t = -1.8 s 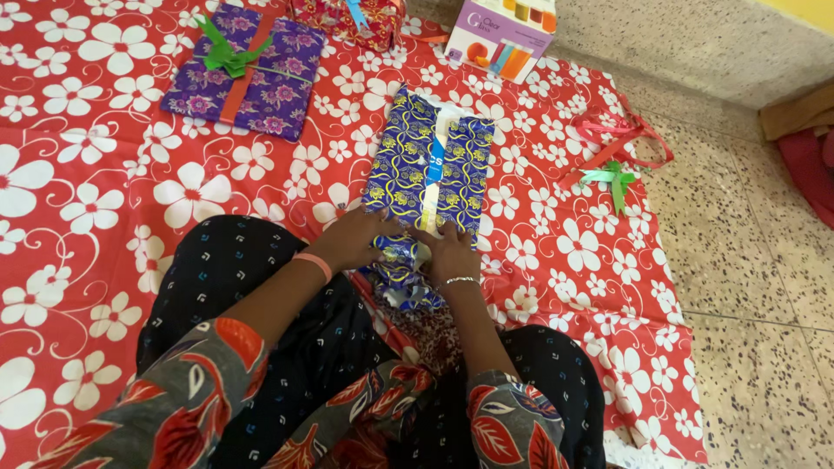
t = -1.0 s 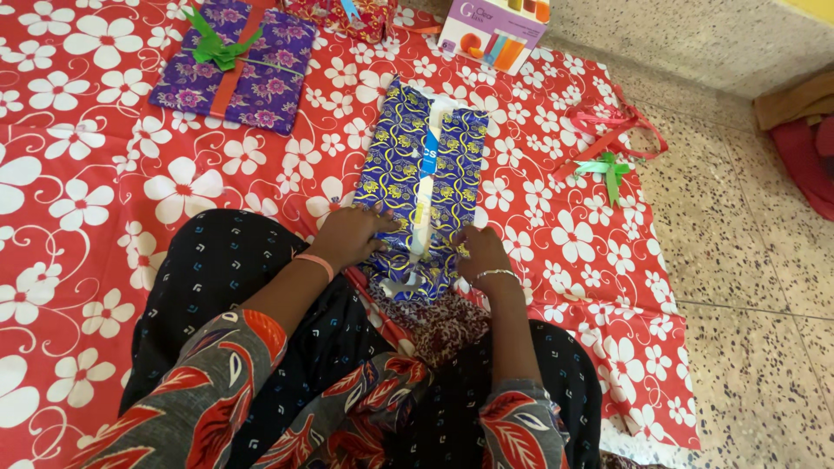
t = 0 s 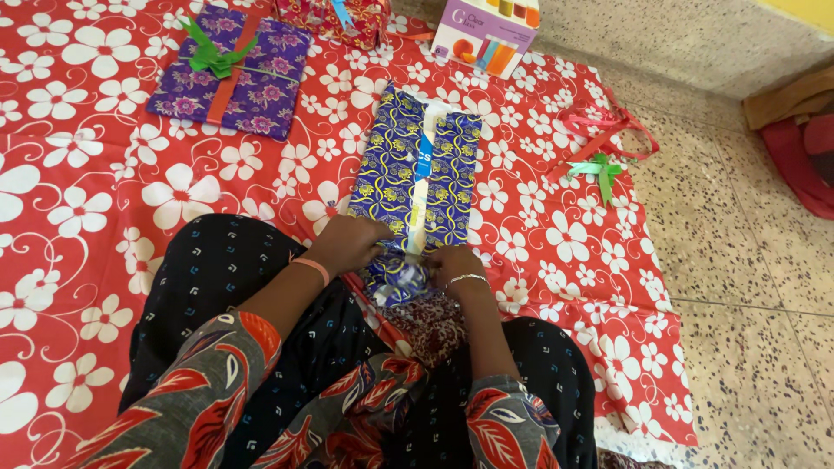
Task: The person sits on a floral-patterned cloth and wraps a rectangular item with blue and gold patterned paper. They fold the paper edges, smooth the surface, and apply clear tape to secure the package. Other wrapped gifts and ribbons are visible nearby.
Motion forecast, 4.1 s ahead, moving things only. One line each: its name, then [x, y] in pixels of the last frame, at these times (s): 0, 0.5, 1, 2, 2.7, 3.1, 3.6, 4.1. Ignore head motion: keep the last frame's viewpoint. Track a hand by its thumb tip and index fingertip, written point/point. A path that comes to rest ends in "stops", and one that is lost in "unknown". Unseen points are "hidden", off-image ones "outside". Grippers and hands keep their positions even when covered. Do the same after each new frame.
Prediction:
left hand: [383, 254]/[391, 240] [388, 269]/[387, 245] [382, 259]/[376, 242] [385, 221]/[373, 216] [389, 218]/[365, 239] [392, 224]/[386, 207] [401, 247]/[398, 227] [396, 232]/[395, 232]
right hand: [432, 278]/[425, 263] [435, 256]/[452, 253] [444, 250]/[459, 249] [433, 232]/[444, 224] [425, 238]/[430, 231] [425, 234]/[432, 244] [425, 234]/[431, 244] [418, 238]/[422, 230]

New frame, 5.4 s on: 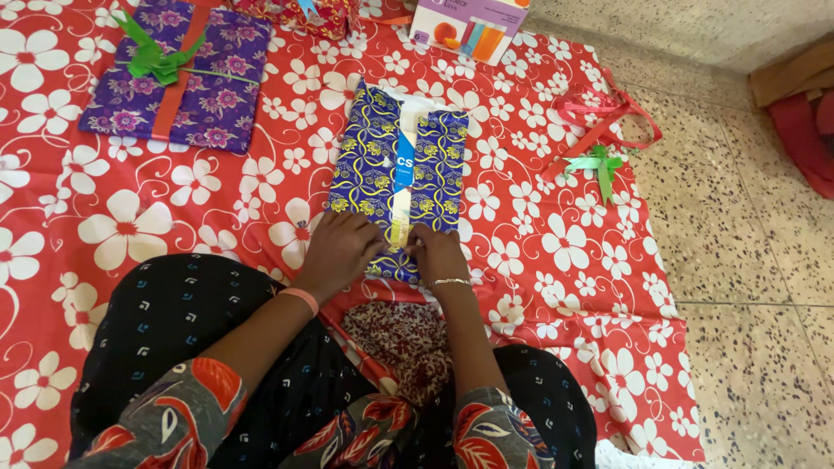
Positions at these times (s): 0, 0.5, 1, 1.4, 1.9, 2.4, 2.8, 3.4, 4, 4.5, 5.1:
left hand: [383, 245]/[373, 240] [387, 244]/[379, 246] [386, 245]/[380, 248] [388, 245]/[378, 246] [384, 255]/[385, 250] [384, 281]/[406, 248] [385, 277]/[407, 247] [384, 269]/[407, 244] [389, 279]/[399, 240] [394, 231]/[390, 203] [321, 157]/[333, 168]
right hand: [407, 248]/[413, 248] [409, 270]/[417, 251] [411, 263]/[417, 249] [417, 252]/[415, 248] [415, 255]/[428, 243] [423, 271]/[422, 252] [429, 276]/[417, 258] [453, 238]/[456, 259] [441, 242]/[434, 245] [469, 206]/[439, 218] [495, 206]/[469, 214]

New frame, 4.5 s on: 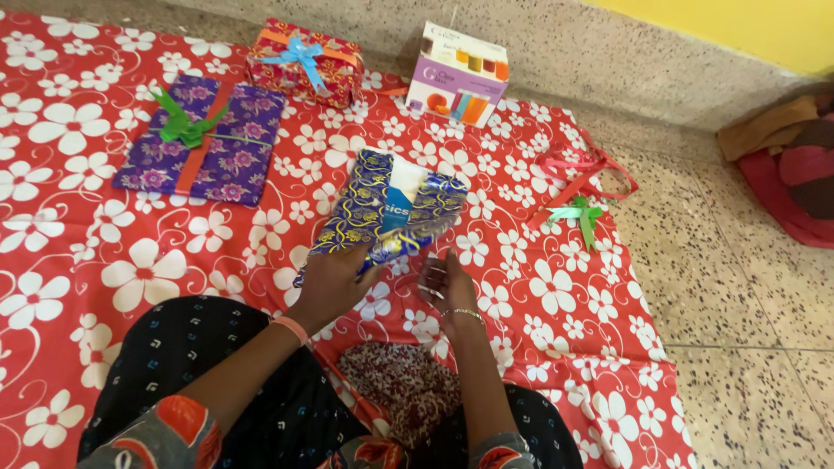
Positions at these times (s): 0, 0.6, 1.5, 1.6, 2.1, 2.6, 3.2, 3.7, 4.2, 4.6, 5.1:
book wrapped in blue and gold paper: [388, 215] [397, 219] [378, 248] [381, 244] [375, 265] stops
left hand: [382, 270]/[379, 245] [318, 206]/[329, 215] [298, 209]/[311, 219] [298, 208]/[312, 221] [315, 223]/[319, 243] [319, 227]/[312, 244] [317, 225]/[312, 247] [316, 224]/[312, 247] [315, 224]/[309, 248] [315, 224]/[310, 249] [312, 222]/[321, 232]
right hand: [453, 248]/[426, 261] [476, 248]/[454, 257] [457, 247]/[450, 275] [460, 246]/[454, 275] [445, 261]/[452, 279] [430, 279]/[465, 280] [406, 287]/[409, 279] [449, 263]/[452, 260] [500, 262]/[503, 264] [481, 270]/[490, 268] [442, 270]/[459, 293]

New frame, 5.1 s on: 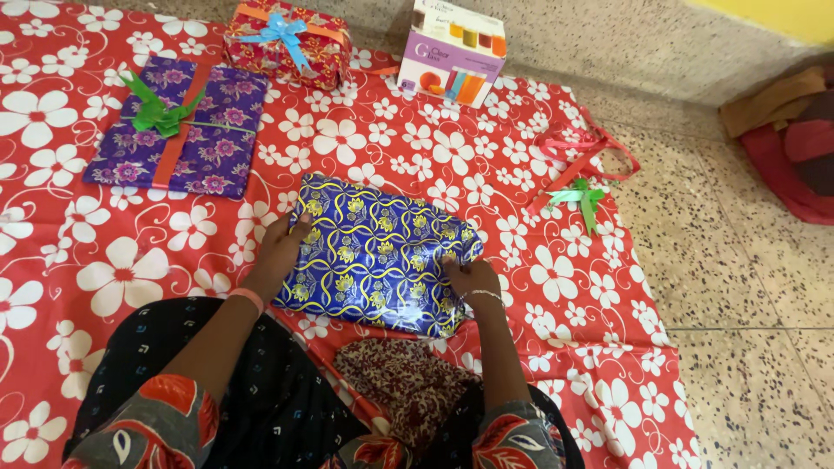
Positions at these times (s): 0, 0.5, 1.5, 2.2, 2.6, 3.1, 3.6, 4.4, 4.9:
book wrapped in blue and gold paper: [375, 257] [402, 212] [373, 266] [366, 262] [368, 248] [370, 228] [369, 233] [369, 234] [373, 239]
left hand: [308, 215]/[318, 225] [308, 208]/[315, 210] [306, 244]/[318, 217] [316, 219]/[319, 199] [345, 228]/[346, 189] [364, 247]/[349, 203] [353, 253]/[343, 219] [307, 294]/[310, 262] [316, 322]/[340, 272]
right hand: [445, 261]/[463, 284] [470, 245]/[482, 227] [429, 295]/[416, 284] [405, 306]/[406, 288] [387, 288]/[395, 284] [368, 314]/[377, 268] [410, 288]/[398, 258] [433, 286]/[432, 276] [435, 299]/[433, 272]

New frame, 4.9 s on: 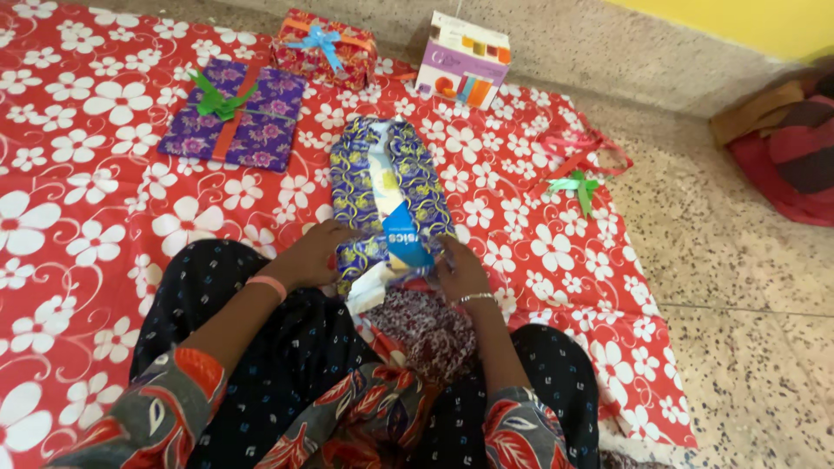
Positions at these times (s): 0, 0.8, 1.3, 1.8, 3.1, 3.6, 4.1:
left hand: [337, 276]/[360, 234] [364, 259]/[362, 222] [366, 269]/[366, 225] [355, 262]/[361, 227] [297, 245]/[309, 238] [312, 271]/[333, 248] [334, 260]/[337, 246]
right hand: [440, 259]/[439, 237] [394, 228]/[388, 212] [399, 225]/[394, 216] [490, 263]/[487, 244] [432, 294]/[435, 262] [431, 298]/[430, 268] [428, 287]/[434, 272]

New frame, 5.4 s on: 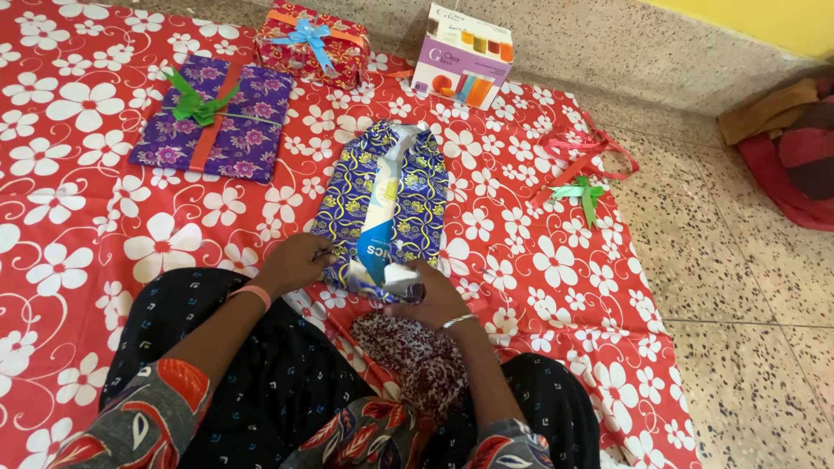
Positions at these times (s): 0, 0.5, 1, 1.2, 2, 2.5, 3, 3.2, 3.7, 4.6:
left hand: [335, 260]/[330, 257] [351, 290]/[342, 281] [356, 281]/[347, 273] [353, 278]/[344, 271] [355, 278]/[351, 263] [355, 278]/[337, 280] [354, 276]/[338, 279] [355, 276]/[339, 278] [357, 280]/[351, 275] [364, 281]/[357, 252]
right hand: [389, 311]/[403, 267] [401, 275]/[404, 270] [403, 277]/[411, 266] [395, 281]/[412, 264] [419, 276]/[418, 273] [412, 276]/[424, 265] [413, 274]/[417, 269] [388, 302]/[392, 271] [383, 298]/[385, 279] [388, 283]/[395, 290]

